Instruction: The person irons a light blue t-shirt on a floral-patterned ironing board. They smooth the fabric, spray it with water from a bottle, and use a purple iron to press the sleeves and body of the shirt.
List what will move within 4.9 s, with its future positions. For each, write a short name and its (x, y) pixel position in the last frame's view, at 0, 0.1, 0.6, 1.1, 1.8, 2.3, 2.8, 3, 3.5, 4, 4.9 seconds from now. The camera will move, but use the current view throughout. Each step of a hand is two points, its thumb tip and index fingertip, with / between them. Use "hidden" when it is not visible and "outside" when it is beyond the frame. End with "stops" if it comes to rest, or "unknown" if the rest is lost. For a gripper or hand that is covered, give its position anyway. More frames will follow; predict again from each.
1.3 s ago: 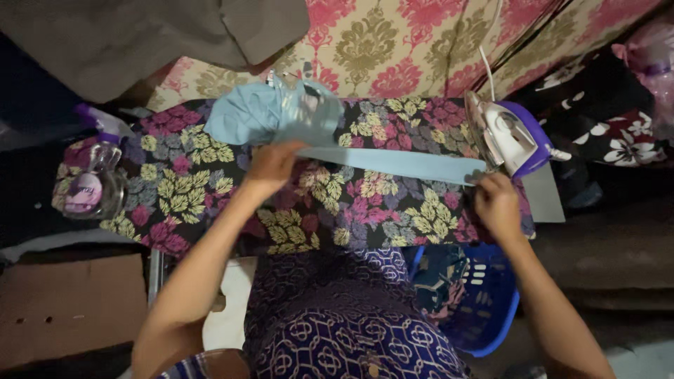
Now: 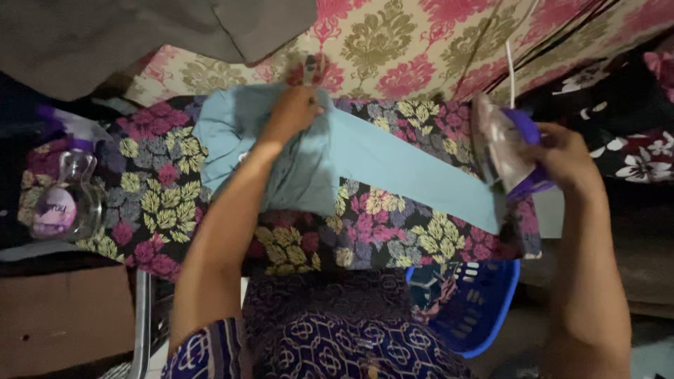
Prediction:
light blue t-shirt: (300, 156) (299, 155) (290, 155) (291, 153) (306, 154) (312, 147) (312, 147) (312, 147) (297, 141) (350, 149) (493, 86)
purple and white iron: (511, 151) (481, 156) (347, 138) (355, 181) (494, 215) (457, 193) (536, 195) (560, 191) (560, 188) (600, 241) (600, 241)
left hand: (322, 110)/(315, 106) (319, 107)/(314, 105) (306, 101)/(307, 95) (306, 99)/(306, 97) (319, 104)/(315, 96) (376, 142)/(368, 112) (382, 147)/(372, 113) (383, 147)/(374, 113) (339, 109)/(343, 101) (398, 85)/(403, 81) unknown
right hand: (523, 152)/(524, 132) (502, 161)/(506, 135) (353, 130)/(356, 97) (370, 190)/(370, 153) (508, 219)/(505, 182) (458, 199)/(453, 161) (551, 197)/(553, 168) (567, 188)/(576, 165) (560, 174)/(567, 157) (445, 135)/(429, 128) (523, 154)/(509, 157)

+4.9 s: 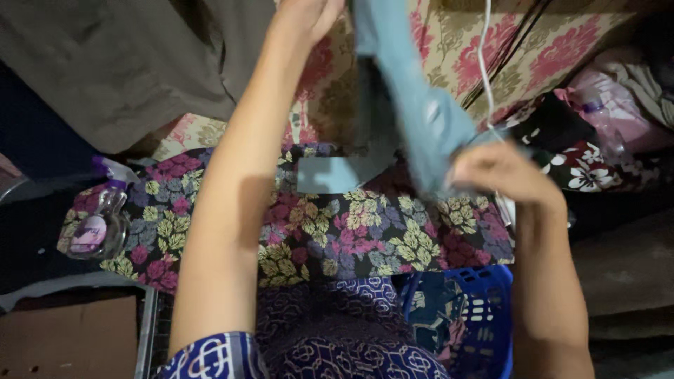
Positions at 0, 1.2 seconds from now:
light blue t-shirt: (416, 105) (331, 112)
right hand: (465, 163)/(457, 167) (489, 97)/(509, 48)

